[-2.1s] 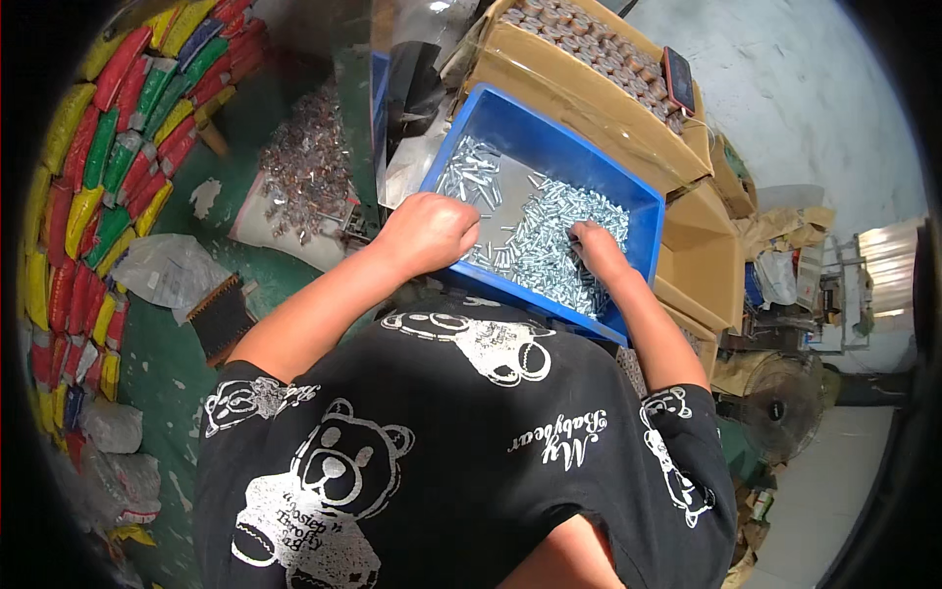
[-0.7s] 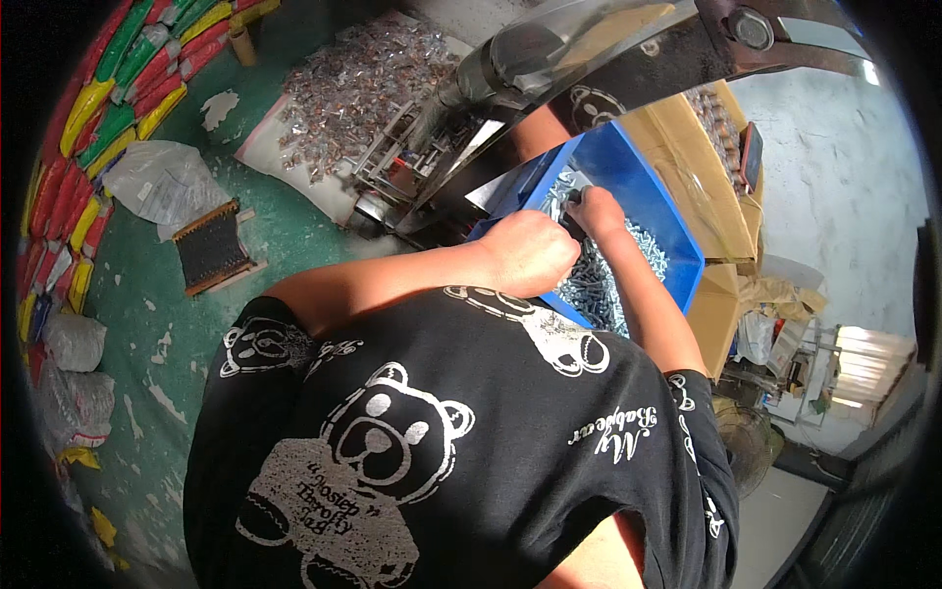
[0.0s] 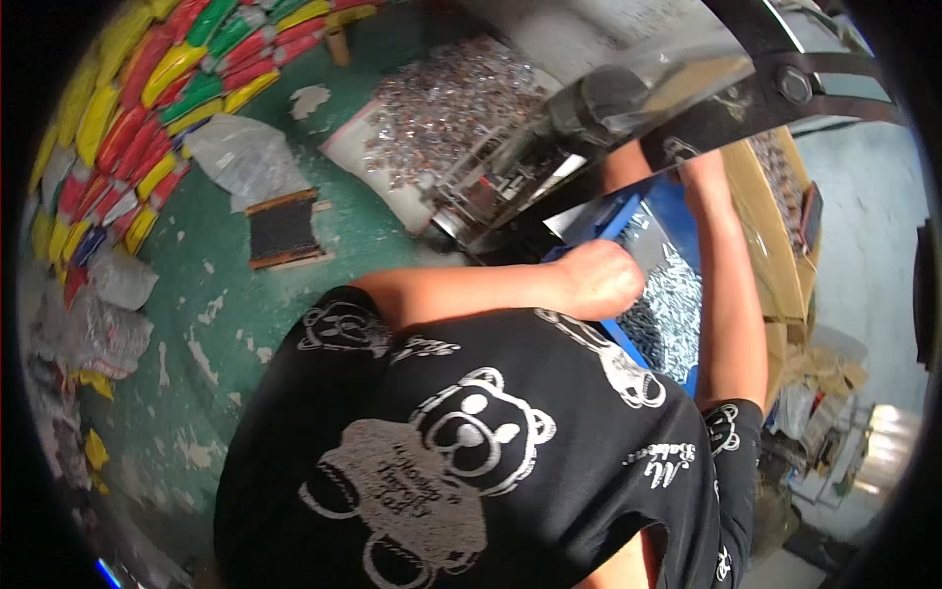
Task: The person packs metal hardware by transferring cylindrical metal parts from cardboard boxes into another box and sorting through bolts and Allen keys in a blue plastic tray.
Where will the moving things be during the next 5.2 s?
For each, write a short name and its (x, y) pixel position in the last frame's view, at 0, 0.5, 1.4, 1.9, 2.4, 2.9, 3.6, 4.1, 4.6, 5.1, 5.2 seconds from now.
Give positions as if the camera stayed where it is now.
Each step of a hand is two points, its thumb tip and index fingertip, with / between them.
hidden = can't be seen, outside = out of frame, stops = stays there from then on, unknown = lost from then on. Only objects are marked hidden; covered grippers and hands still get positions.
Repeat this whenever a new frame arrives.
handful of small metal cylinders: hidden hidden (665, 434) (721, 311) (750, 321) (783, 332) (744, 123) (757, 131) (758, 94) hidden hidden
left hand: (624, 295)/(612, 289) (607, 275)/(599, 267) (605, 265)/(599, 257) (588, 263)/(584, 258) (589, 278)/(590, 275) (601, 277)/(595, 274) (611, 286)/(597, 285) (611, 284)/(595, 281) (606, 282)/(590, 280) (607, 275)/(594, 266) (603, 269)/(592, 261)
right hand: (668, 130)/(665, 137) (734, 339)/(730, 327) (659, 433)/(670, 436) (719, 315)/(718, 313) (659, 312)/(657, 312) (778, 324)/(777, 313) (738, 119)/(749, 126) (748, 128)/(758, 120) (747, 102)/(756, 85) (642, 182)/(643, 158) (649, 254)/(649, 236)

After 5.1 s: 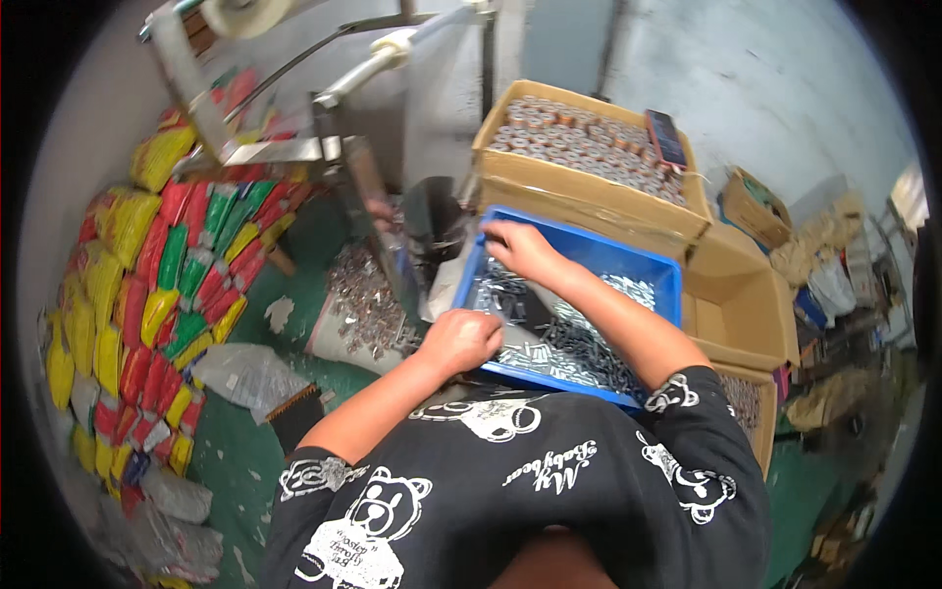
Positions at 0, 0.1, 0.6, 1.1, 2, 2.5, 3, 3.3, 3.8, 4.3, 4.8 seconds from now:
copper-banded metal cylinder: hidden hidden hidden hidden hidden hidden hidden hidden (660, 204) (584, 160) (584, 160)
left hand: (499, 335)/(488, 334) (493, 332)/(484, 331) (545, 229)/(531, 224) (608, 175)/(584, 168) (601, 182)/(596, 174) (581, 188)/(613, 200) (580, 175)/(603, 174) (619, 194)/(668, 202) (640, 226)/(671, 232) (598, 115)/(592, 106) (552, 102)/(528, 98)
right hand: (491, 249)/(484, 230) (545, 295)/(539, 282) (584, 303)/(580, 301) (586, 299)/(584, 296) (592, 308)/(592, 306) (592, 309)/(591, 307) (594, 313)/(593, 311) (594, 313)/(594, 311) (593, 312)/(594, 313) (598, 315)/(599, 315) (602, 315)/(601, 316)

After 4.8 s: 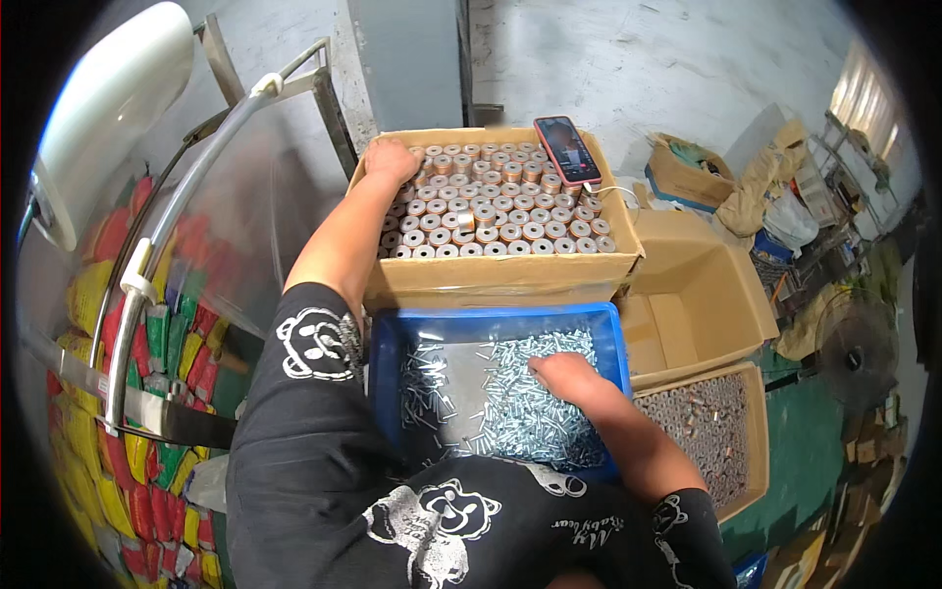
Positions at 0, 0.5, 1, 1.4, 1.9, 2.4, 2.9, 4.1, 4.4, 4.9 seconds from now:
left hand: (425, 146)/(400, 149) (428, 158)/(416, 151) (481, 179)/(484, 167) (449, 159)/(441, 151) (418, 167)/(397, 168) (452, 176)/(441, 162) (387, 186)/(392, 173) (419, 192)/(423, 171) (411, 198)/(422, 164) (428, 439)/(443, 417)
right hand: (542, 372)/(542, 372) (538, 372)/(537, 371) (539, 373)/(536, 371) (538, 373)/(538, 369) (539, 369)/(538, 367) (541, 368)/(536, 367) (535, 367)/(533, 362) (535, 362)/(529, 361) (542, 349)/(533, 335) (545, 343)/(545, 337)

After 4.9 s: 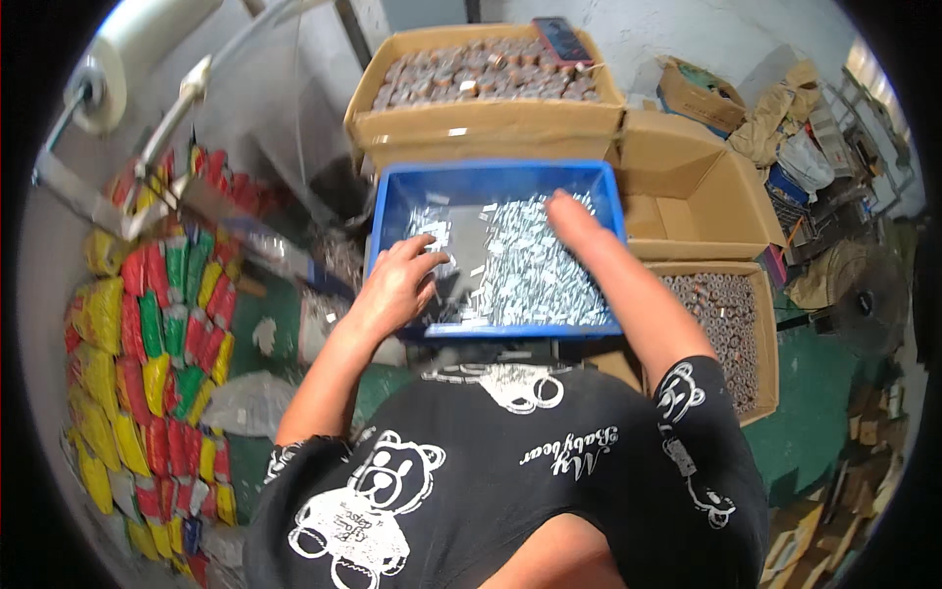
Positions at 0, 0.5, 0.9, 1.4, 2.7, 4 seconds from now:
handful of small metal cylinders: hidden hidden hidden hidden (702, 323) (628, 197)
bunch of bolts and Allen key: hidden (583, 216) (458, 204) (411, 193) hidden hidden
left hand: (429, 280)/(444, 255) (433, 300)/(437, 290) (438, 303)/(435, 303) (443, 299)/(440, 300) (397, 289)/(404, 280) (409, 310)/(413, 302)
right hand: (551, 219)/(551, 214) (567, 197)/(565, 204) (458, 208)/(461, 210) (397, 191)/(412, 196) (695, 334)/(702, 321) (635, 184)/(628, 185)

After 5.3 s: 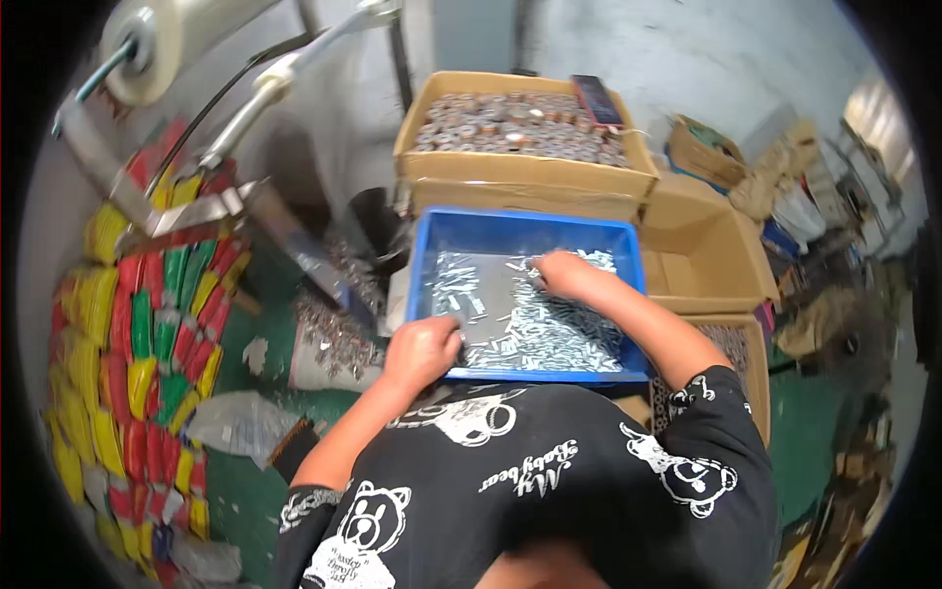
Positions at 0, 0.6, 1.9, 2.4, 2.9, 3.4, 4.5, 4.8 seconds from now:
bunch of bolts and Allen key: hidden hidden (469, 254) (469, 243) (404, 212) hidden hidden hidden
left hand: (455, 334)/(455, 330) (443, 328)/(448, 321) (466, 333)/(462, 334) (471, 336)/(467, 338) (467, 339)/(464, 340) (433, 324)/(440, 317) (437, 345)/(442, 334) (435, 351)/(442, 341)
right hand: (532, 280)/(529, 267) (567, 305)/(562, 307) (476, 260)/(474, 254) (469, 248)/(470, 239) (418, 202)/(421, 188) (695, 322)/(697, 313) (607, 232)/(607, 226) (594, 243)/(592, 237)

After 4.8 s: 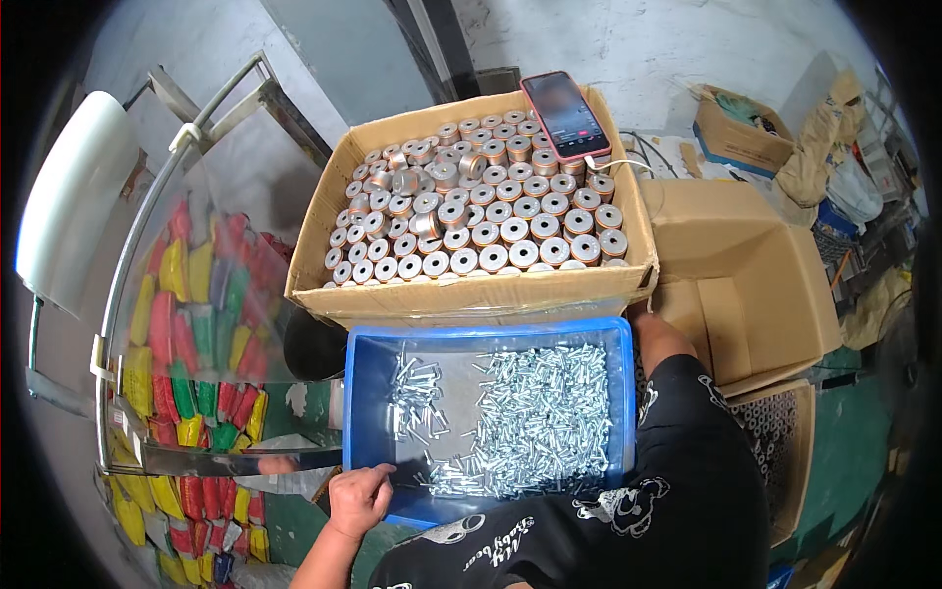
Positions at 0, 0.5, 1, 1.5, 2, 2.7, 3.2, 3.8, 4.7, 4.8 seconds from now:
handful of small metal cylinders: hidden hidden (620, 200) (362, 201) hidden hidden hidden hidden hidden hidden
bunch of bolts and Allen key: hidden hidden hidden hidden hidden hidden (554, 367) (453, 335) hidden hidden
left hand: (385, 482)/(390, 472) (388, 480)/(392, 472) (397, 477)/(397, 470) (405, 478)/(407, 468) (400, 469)/(404, 461) (387, 463)/(393, 452) (397, 461)/(399, 452) (415, 473)/(415, 470) (409, 476)/(411, 469) (405, 477)/(408, 469)
right hand: (611, 273)/(609, 264) (621, 287)/(612, 286) (592, 190)/(580, 173) (364, 227)/(359, 205) (396, 364)/(387, 347) (549, 392)/(548, 388) (551, 368)/(556, 367) (460, 340)/(466, 331) (362, 341)/(365, 329) (425, 358)/(423, 344)

